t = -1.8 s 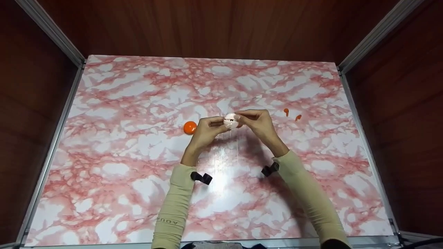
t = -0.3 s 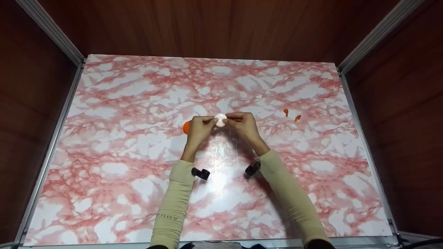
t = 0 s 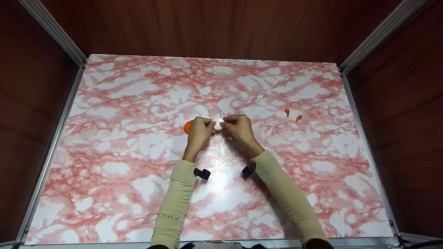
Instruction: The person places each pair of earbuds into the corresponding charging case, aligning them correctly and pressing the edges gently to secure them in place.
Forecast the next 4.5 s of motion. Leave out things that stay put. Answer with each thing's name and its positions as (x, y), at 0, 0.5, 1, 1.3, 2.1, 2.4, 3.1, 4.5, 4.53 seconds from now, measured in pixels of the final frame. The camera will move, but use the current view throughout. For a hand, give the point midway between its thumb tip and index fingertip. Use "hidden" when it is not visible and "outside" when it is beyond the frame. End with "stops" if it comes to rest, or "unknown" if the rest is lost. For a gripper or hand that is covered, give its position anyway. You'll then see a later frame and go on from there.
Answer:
left hand: (219, 121) (218, 128) (217, 127) (217, 118) (235, 109) (237, 113) (235, 116) (243, 113) (243, 113)
right hand: (225, 119) (225, 123) (226, 123) (230, 120) (252, 112) (251, 115) (246, 118) (246, 113) (246, 113)

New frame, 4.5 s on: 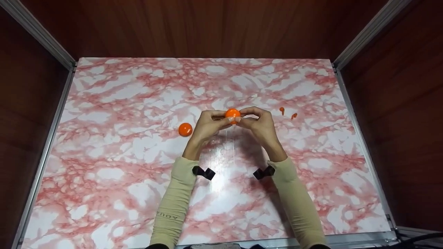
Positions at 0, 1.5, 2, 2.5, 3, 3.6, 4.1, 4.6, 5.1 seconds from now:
left hand: (237, 114) (238, 124) (240, 124) (239, 125) stops
right hand: (240, 114) (241, 111) (243, 112) (256, 110) (283, 109) (294, 116) (295, 118) (300, 115) (299, 120)

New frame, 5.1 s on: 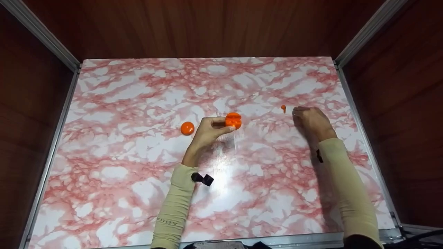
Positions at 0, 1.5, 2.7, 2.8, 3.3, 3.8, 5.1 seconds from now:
orange earbud: hidden (272, 111) (246, 118) (246, 118) (248, 115) (248, 114) (245, 116)
right hand: (300, 117) (275, 108) (251, 113) (251, 114) (253, 111) (251, 111) (247, 109)

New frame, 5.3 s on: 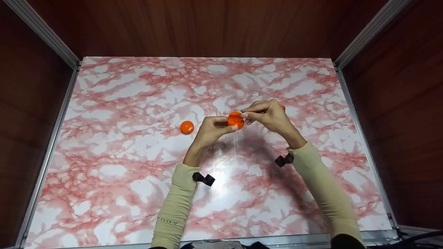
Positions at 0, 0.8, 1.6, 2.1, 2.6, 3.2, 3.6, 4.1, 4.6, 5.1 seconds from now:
orange earbud: (283, 108) (283, 108) (283, 108) (283, 108) (283, 108) (283, 108) hidden hidden hidden (275, 105)
right hand: (246, 111) (241, 115) (242, 116) (259, 105) (271, 102) (284, 104) (286, 110) (290, 112) (286, 114) (277, 103)

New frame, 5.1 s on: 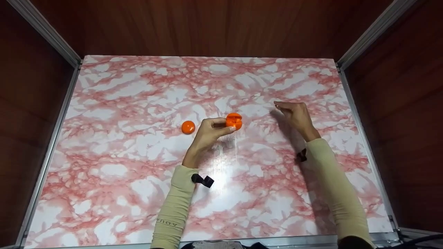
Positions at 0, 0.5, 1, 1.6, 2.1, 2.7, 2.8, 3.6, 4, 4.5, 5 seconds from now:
orange earbud: (277, 106) (261, 111) (250, 116) (249, 114) (242, 117) (238, 118) (238, 119) hidden hidden hidden hidden
right hand: (279, 104) (265, 107) (254, 113) (252, 112) (248, 114) (242, 116) (242, 117) (240, 120) (242, 121) (241, 118) (248, 108)

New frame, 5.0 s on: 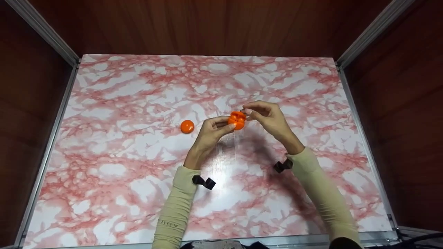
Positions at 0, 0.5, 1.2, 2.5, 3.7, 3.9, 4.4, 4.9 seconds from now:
left hand: (239, 121) (238, 122) (238, 121) (241, 118) (244, 128) (243, 127) (246, 128) (241, 125)
right hand: (247, 107) (244, 112) (243, 114) (248, 118) (248, 122) (248, 121) (250, 121) (254, 117)

